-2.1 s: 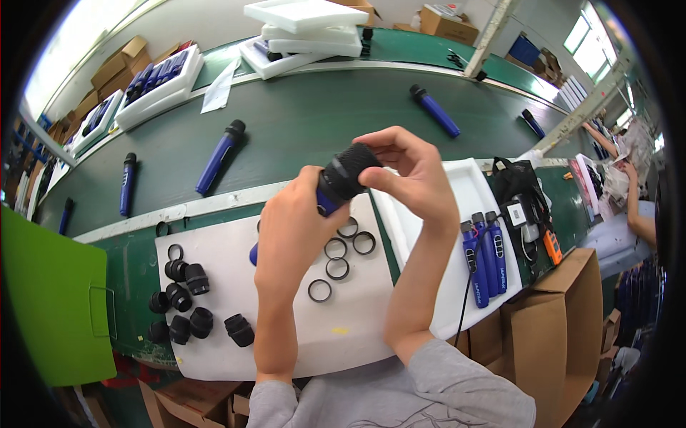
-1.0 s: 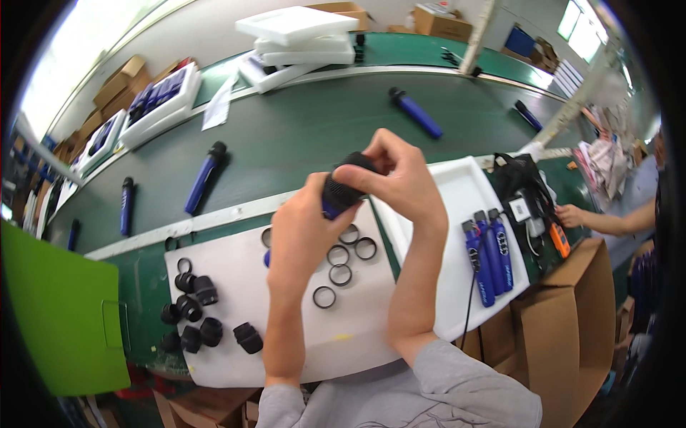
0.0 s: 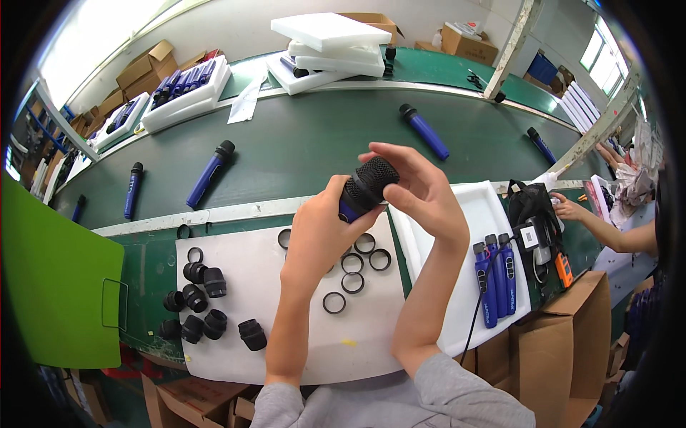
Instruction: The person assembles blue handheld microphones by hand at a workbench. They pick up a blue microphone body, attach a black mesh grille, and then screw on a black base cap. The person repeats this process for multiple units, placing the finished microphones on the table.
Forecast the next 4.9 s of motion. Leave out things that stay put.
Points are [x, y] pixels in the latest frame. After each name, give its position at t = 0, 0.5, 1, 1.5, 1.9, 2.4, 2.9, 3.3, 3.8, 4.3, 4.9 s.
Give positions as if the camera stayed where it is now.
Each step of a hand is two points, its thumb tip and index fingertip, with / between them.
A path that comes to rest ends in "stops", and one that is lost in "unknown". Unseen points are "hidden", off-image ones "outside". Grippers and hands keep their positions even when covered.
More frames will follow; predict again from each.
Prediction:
blue microphone body: [327, 225] [329, 221] [322, 217] [317, 229] [323, 236] [313, 233] [312, 229] [311, 230] [305, 228] [307, 224] [310, 224]
black mesh microphone grille: [371, 182] [369, 181] [362, 176] [375, 183] [378, 194] [368, 192] [363, 187] [361, 186] [351, 184] stops
left hand: [381, 211]/[353, 191] [369, 210]/[349, 195] [372, 204]/[342, 179] [375, 219]/[349, 180] [383, 228]/[356, 188] [375, 225]/[347, 193] [371, 217]/[343, 191] [364, 216]/[340, 193] [351, 216]/[329, 198] [346, 208]/[325, 192] [351, 211]/[331, 194]
right hand: [378, 188]/[377, 162] [372, 193]/[370, 157] [362, 183]/[366, 148] [374, 206]/[373, 152] [384, 211]/[371, 161] [387, 201]/[374, 151] [383, 193]/[372, 150] [377, 188]/[368, 150] [366, 186]/[354, 151] [356, 173]/[355, 156] [352, 167]/[364, 162]

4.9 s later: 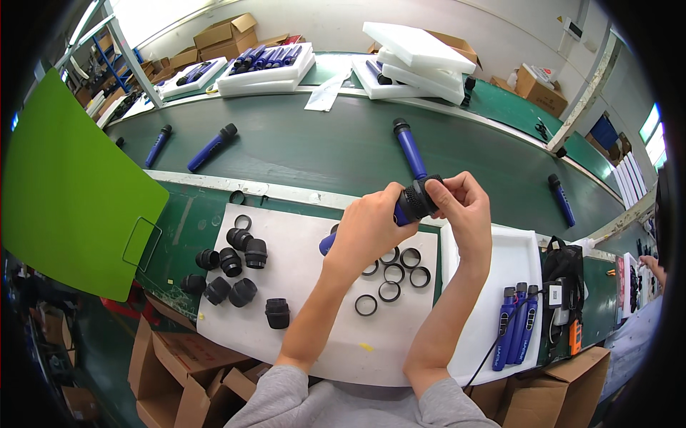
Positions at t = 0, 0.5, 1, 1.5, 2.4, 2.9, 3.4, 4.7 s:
blue microphone body: [371, 225] [374, 223] [385, 221] [383, 223] [383, 222] [384, 225] [381, 224] [386, 227]
left hand: [412, 223]/[398, 203] [416, 217]/[397, 206] [424, 219]/[403, 208] [422, 218]/[402, 207] [425, 216]/[405, 204] [426, 218]/[406, 206] [421, 217]/[404, 202] [425, 222]/[408, 207]
right hand: [428, 183]/[436, 182] [431, 176]/[429, 174] [439, 191]/[434, 165] [441, 190]/[433, 159] [435, 184]/[438, 163] [442, 184]/[442, 161] [441, 195]/[442, 167] [444, 191]/[450, 167]

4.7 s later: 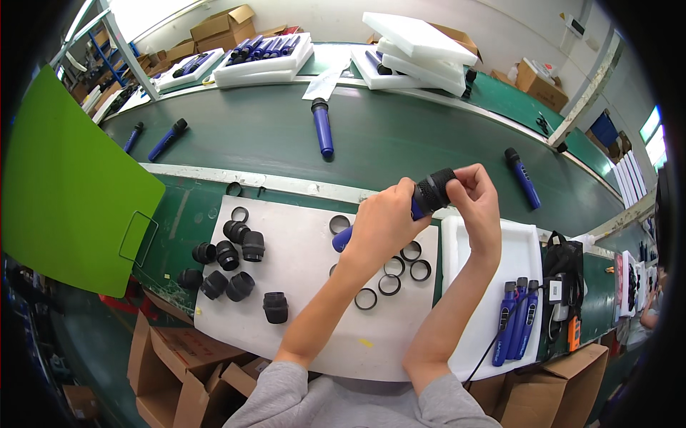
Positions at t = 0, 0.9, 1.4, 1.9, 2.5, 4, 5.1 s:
blue microphone body: [386, 219] [383, 220] [387, 220] [401, 223] [402, 228] [380, 221] [379, 216]
black mesh microphone grille: [436, 189] [434, 192] [437, 197] [444, 204] [445, 208] [425, 194] [424, 186]
left hand: [426, 214]/[408, 199] [438, 219]/[414, 190] [437, 218]/[414, 198] [448, 232]/[434, 210] [445, 237]/[433, 216] [431, 220]/[407, 194] [425, 210]/[400, 197]
right hand: [446, 183]/[452, 159] [441, 185]/[451, 180] [441, 180]/[445, 174] [454, 179]/[439, 148] [453, 177]/[437, 147] [437, 151]/[417, 162] [429, 178]/[432, 157]

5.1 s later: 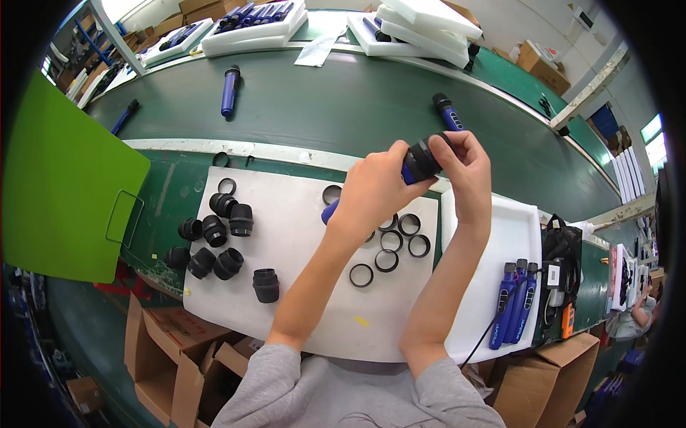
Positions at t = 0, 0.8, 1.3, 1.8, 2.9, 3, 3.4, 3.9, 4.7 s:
blue microphone body: [377, 187] [359, 204] [381, 217] [387, 250] [363, 232] [365, 234] [368, 241] [368, 235] [374, 263]
black mesh microphone grille: [428, 157] [423, 191] [449, 228] [437, 254] [426, 243] [428, 242] [425, 252] [425, 252] [428, 268]
left hand: [428, 183]/[401, 168] [402, 217]/[389, 194] [414, 227]/[412, 217] [393, 267]/[391, 250] [389, 246]/[388, 233] [395, 246]/[393, 234] [380, 255]/[385, 240] [382, 245]/[389, 232] [392, 282]/[391, 259]
right hand: [434, 148]/[436, 127] [421, 210]/[420, 172] [443, 255]/[448, 237] [439, 254]/[445, 244] [425, 263]/[427, 243] [426, 266]/[430, 246] [424, 271]/[429, 257] [423, 272]/[428, 258] [426, 278]/[427, 259]

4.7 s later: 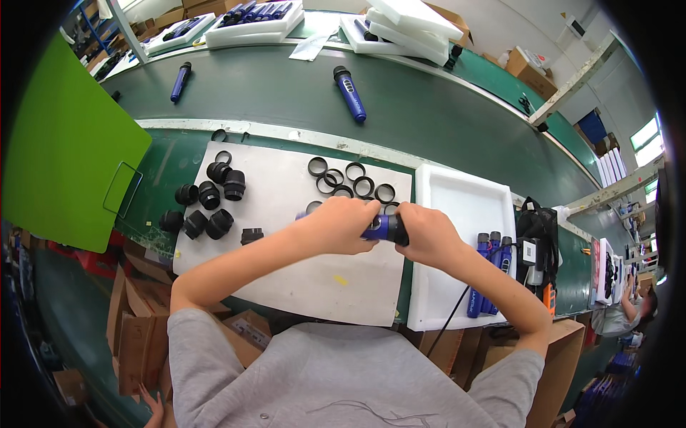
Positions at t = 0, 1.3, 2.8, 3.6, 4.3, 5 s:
blue microphone body: [352, 224] [347, 256] [356, 248] [345, 253] [361, 215] [392, 170]
black mesh microphone grille: [401, 229] [393, 247] [401, 239] [393, 228] [400, 173] [396, 107]
left hand: [368, 242]/[367, 220] [368, 274]/[364, 263] [374, 260]/[371, 242] [387, 254]/[379, 248] [401, 210]/[390, 202] [406, 130]/[382, 120]
right hand: [400, 239]/[400, 220] [399, 244]/[398, 236] [405, 252]/[400, 235] [400, 214]/[394, 208] [407, 188]/[417, 157] [383, 191]/[388, 178]

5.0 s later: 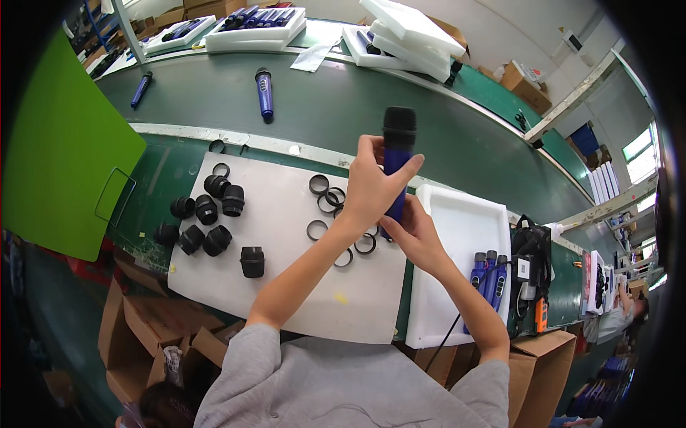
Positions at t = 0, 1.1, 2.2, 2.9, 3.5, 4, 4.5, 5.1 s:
blue microphone body: [394, 190] [397, 133] [349, 122] stops
black mesh microphone grille: [400, 126] [398, 107] [352, 93] stops
blue microphone body: [476, 280] [476, 280] [478, 288] [479, 248] [380, 168] [393, 194] [380, 170] [368, 149]
black plastic ring: [342, 256] [342, 256] [342, 256] [342, 256] [342, 256] [345, 267] [483, 174] [402, 138]
left hand: [413, 154]/[387, 141] [325, 228]/[323, 165] [220, 226]/[253, 157] [355, 199]/[350, 149] [423, 181]/[398, 160] [436, 211]/[411, 186] [416, 190]/[391, 171] [411, 164]/[382, 126]
right hand: [386, 213]/[390, 198] [388, 149]/[405, 149] [459, 270]/[470, 270] [483, 244]/[503, 241] [384, 241]/[388, 215] [346, 270]/[348, 256] [482, 162]/[480, 168] [451, 143]/[415, 108]

